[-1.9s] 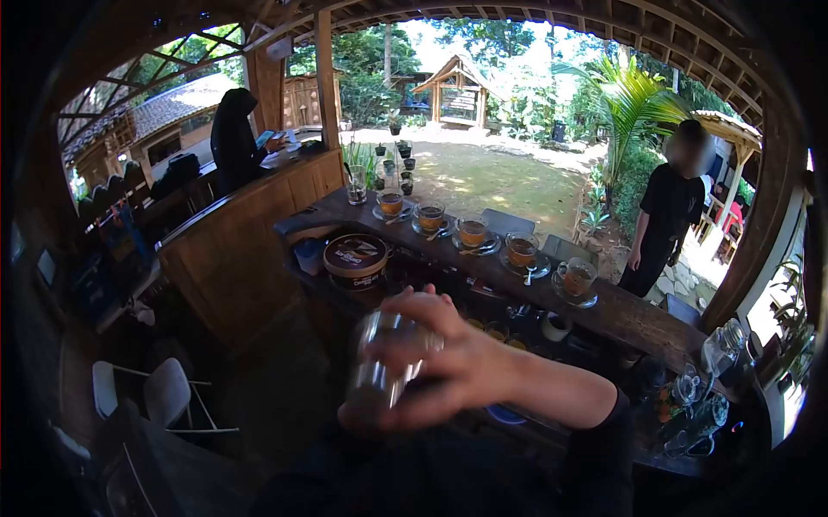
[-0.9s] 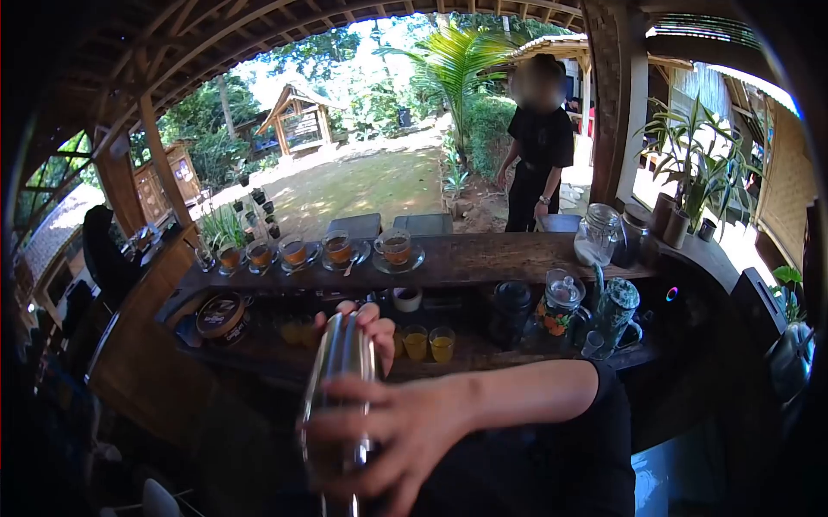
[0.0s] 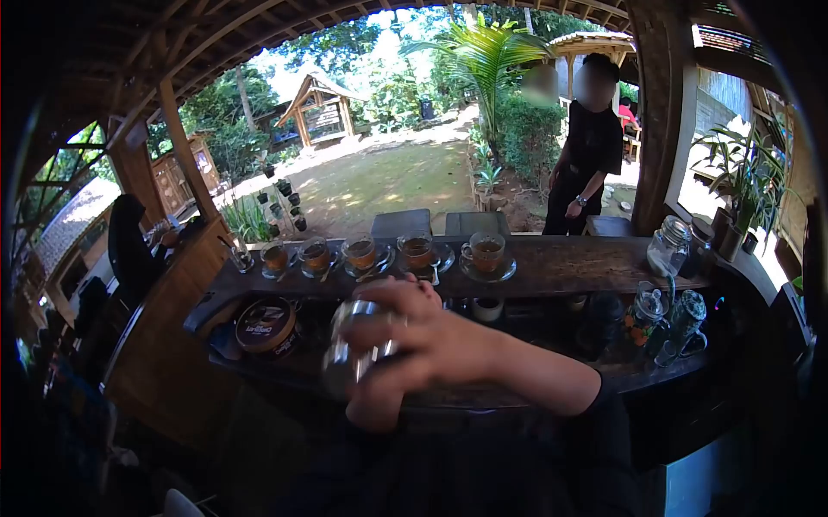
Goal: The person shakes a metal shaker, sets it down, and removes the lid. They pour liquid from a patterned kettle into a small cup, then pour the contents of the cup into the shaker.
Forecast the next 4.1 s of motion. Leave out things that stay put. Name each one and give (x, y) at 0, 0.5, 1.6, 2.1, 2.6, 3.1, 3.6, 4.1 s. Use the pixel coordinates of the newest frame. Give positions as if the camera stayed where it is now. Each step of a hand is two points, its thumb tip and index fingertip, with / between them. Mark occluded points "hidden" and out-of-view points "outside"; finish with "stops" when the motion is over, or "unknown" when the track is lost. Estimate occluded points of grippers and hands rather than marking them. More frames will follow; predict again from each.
stainless steel cocktail shaker: (361, 346) (403, 273) (764, 398) (766, 393) (744, 318) (675, 283) (679, 295) (711, 393)
left hand: (379, 280)/(405, 275) (404, 292)/(422, 283) (754, 314)/(762, 325) (763, 308)/(767, 309) (714, 267)/(725, 280) (634, 274)/(650, 289) (630, 236)/(652, 257) (701, 256)/(717, 271)
right hand: (389, 376)/(369, 377) (396, 320)/(396, 262) unknown

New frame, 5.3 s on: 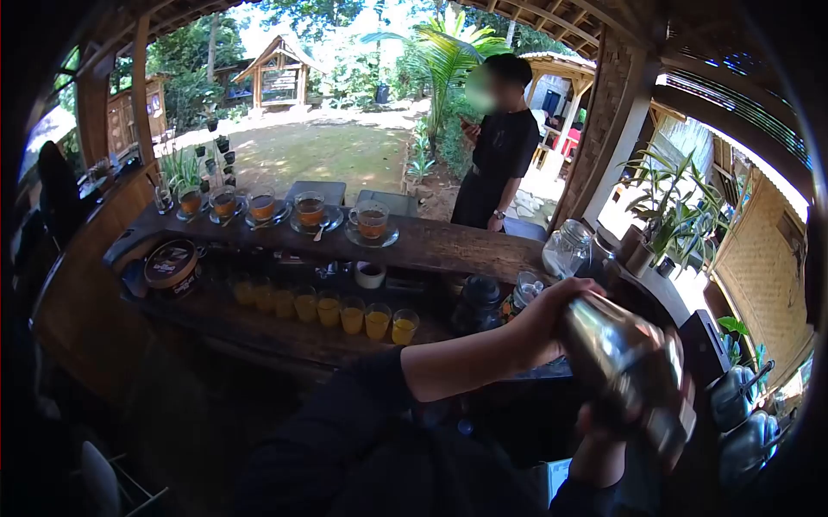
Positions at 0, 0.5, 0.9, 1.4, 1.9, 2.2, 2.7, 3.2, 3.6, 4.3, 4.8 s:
stainless steel cocktail shaker: (627, 368) (514, 357) (423, 323) (458, 286) (528, 270) (569, 330) (576, 304) (543, 314) (485, 316) (485, 293) (575, 334)
left hand: (585, 277)/(604, 292) (508, 243)/(540, 262) (432, 203)/(469, 226) (429, 212)/(456, 230) (485, 261)/(500, 272) (539, 266)/(558, 278) (533, 303)/(548, 311) (492, 274)/(511, 286) (449, 259)/(472, 273) (442, 260)/(474, 288) (531, 289)/(543, 304)
right hand: (592, 409)/(661, 349) (481, 413)/(583, 331) (427, 424)/(497, 301) (405, 305)/(520, 273) (508, 273)/(600, 255) (525, 355)/(616, 321) (574, 312)/(632, 284) (513, 335)/(587, 300) (441, 329)/(542, 294) (461, 300)/(565, 292) (552, 347)/(634, 351)

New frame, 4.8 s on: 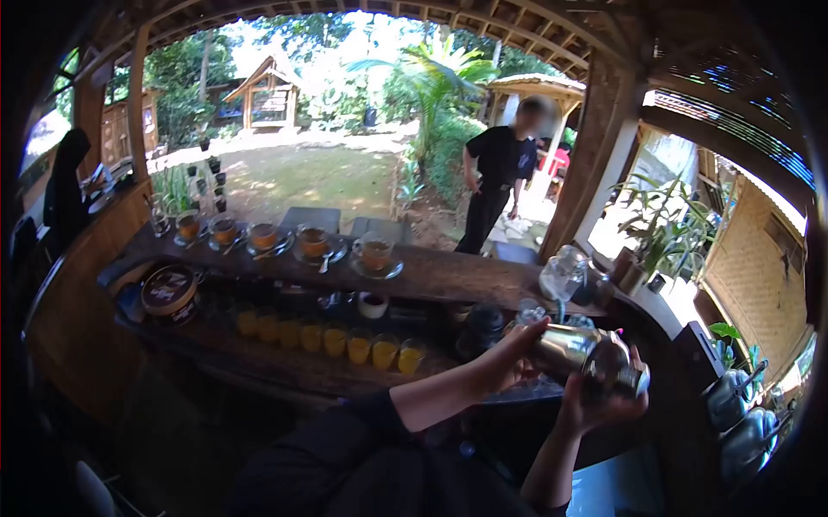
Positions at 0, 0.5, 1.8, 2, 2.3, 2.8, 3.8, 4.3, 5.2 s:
stainless steel cocktail shaker: (586, 358) (649, 407) (503, 372) (536, 302) (586, 359) (634, 343) (652, 346) (589, 389) (504, 353)
left hand: (544, 319)/(553, 331) (621, 339)/(631, 340) (489, 268)/(531, 282) (494, 278)/(512, 298) (556, 275)/(578, 293) (597, 311)/(607, 332) (614, 276)/(631, 289) (590, 282)/(608, 290) (474, 250)/(503, 251)
right hand: (571, 372)/(640, 369) (619, 433)/(693, 411) (486, 460)/(570, 376) (514, 310)/(606, 317) (542, 366)/(634, 354) (623, 356)/(687, 351) (638, 348)/(692, 346) (546, 411)/(660, 369) (462, 367)/(574, 389)

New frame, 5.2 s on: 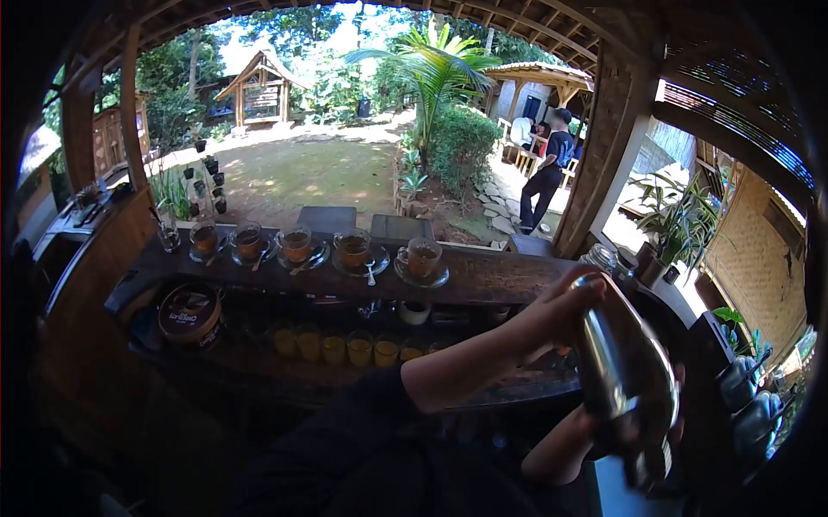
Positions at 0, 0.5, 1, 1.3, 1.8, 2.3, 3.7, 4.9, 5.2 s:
stainless steel cocktail shaker: (624, 372) (662, 349) (673, 333) (693, 379) (671, 335) (633, 317) (631, 363) (581, 402) (455, 297)
left hand: (594, 284)/(602, 278) (623, 300)/(635, 312) (634, 316)/(642, 328) (676, 323)/(676, 321) (631, 311)/(640, 322) (588, 300)/(600, 314) (624, 296)/(634, 295) (561, 325)/(584, 316) (418, 284)/(449, 274)
right hand: (596, 389)/(677, 393) (647, 358)/(709, 361) (681, 349)/(721, 344) (679, 387)/(723, 373) (669, 346)/(713, 339) (637, 337)/(687, 327) (617, 353)/(639, 325) (573, 393)/(579, 336) (440, 347)/(492, 273)

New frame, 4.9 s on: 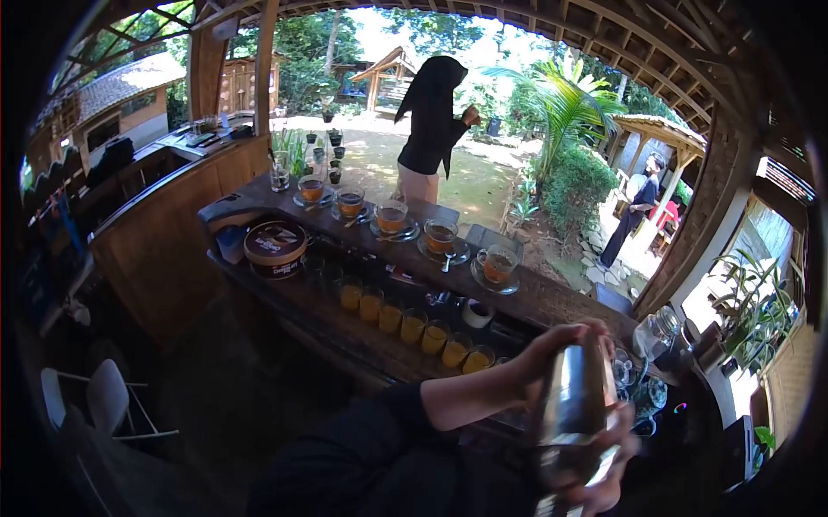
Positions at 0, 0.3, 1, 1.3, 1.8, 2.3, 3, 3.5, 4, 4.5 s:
stainless steel cocktail shaker: (576, 420) (494, 271) (317, 235) (280, 258) (321, 240) (355, 226) (320, 250) (363, 213) (344, 219) (325, 229)
left hand: (579, 326)/(607, 332) (470, 257)/(499, 257) (326, 248)/(346, 241) (301, 212)/(323, 207) (341, 231)/(359, 229) (343, 240)/(365, 237) (342, 213)/(360, 215) (342, 228)/(341, 215) (345, 230)/(359, 218) (352, 205)/(369, 205)
right hand: (572, 406)/(600, 354) (464, 304)/(522, 246) (304, 257)/(300, 211) (268, 310)/(241, 314) (309, 271)/(301, 236) (335, 247)/(347, 206) (318, 278)/(296, 267) (349, 228)/(362, 189) (337, 234)/(343, 191) (311, 256)/(288, 242)

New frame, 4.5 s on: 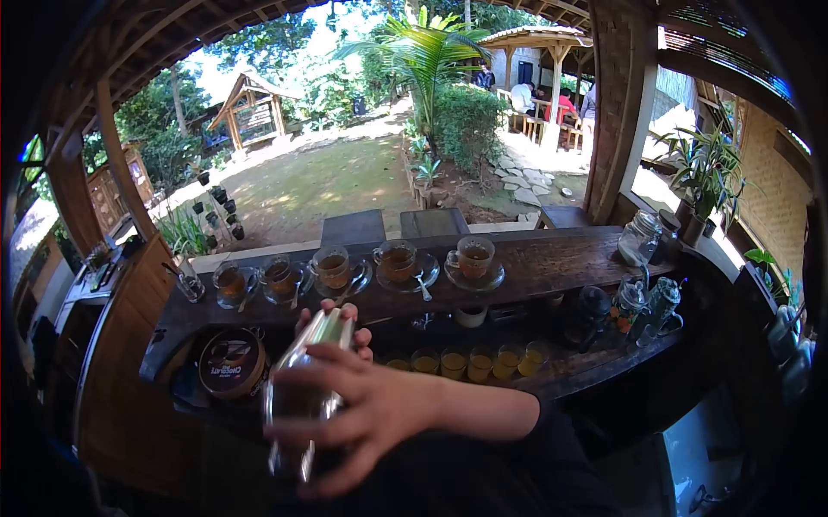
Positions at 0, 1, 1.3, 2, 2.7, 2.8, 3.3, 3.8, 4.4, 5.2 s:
stainless steel cocktail shaker: (308, 385) (384, 351) (575, 428) (758, 341) (741, 315) (759, 360) (743, 341) (701, 294) (735, 378) (761, 378)
left hand: (304, 310)/(327, 301) (371, 318)/(399, 298) (513, 322)/(550, 319) (727, 298)/(727, 301) (705, 293)/(706, 298) (743, 301)/(740, 296) (711, 272)/(708, 273) (658, 269)/(671, 289) (718, 293)/(720, 287) (759, 321)/(756, 305)
right hand: (330, 445)/(308, 476) (411, 394)/(399, 371) (586, 488)/outside (749, 371)/(788, 335) (735, 336)/(776, 313) (740, 383)/(791, 344) (723, 356)/(778, 331) (692, 320)/(757, 301) (707, 366)/(774, 352) (746, 377)/(790, 355)

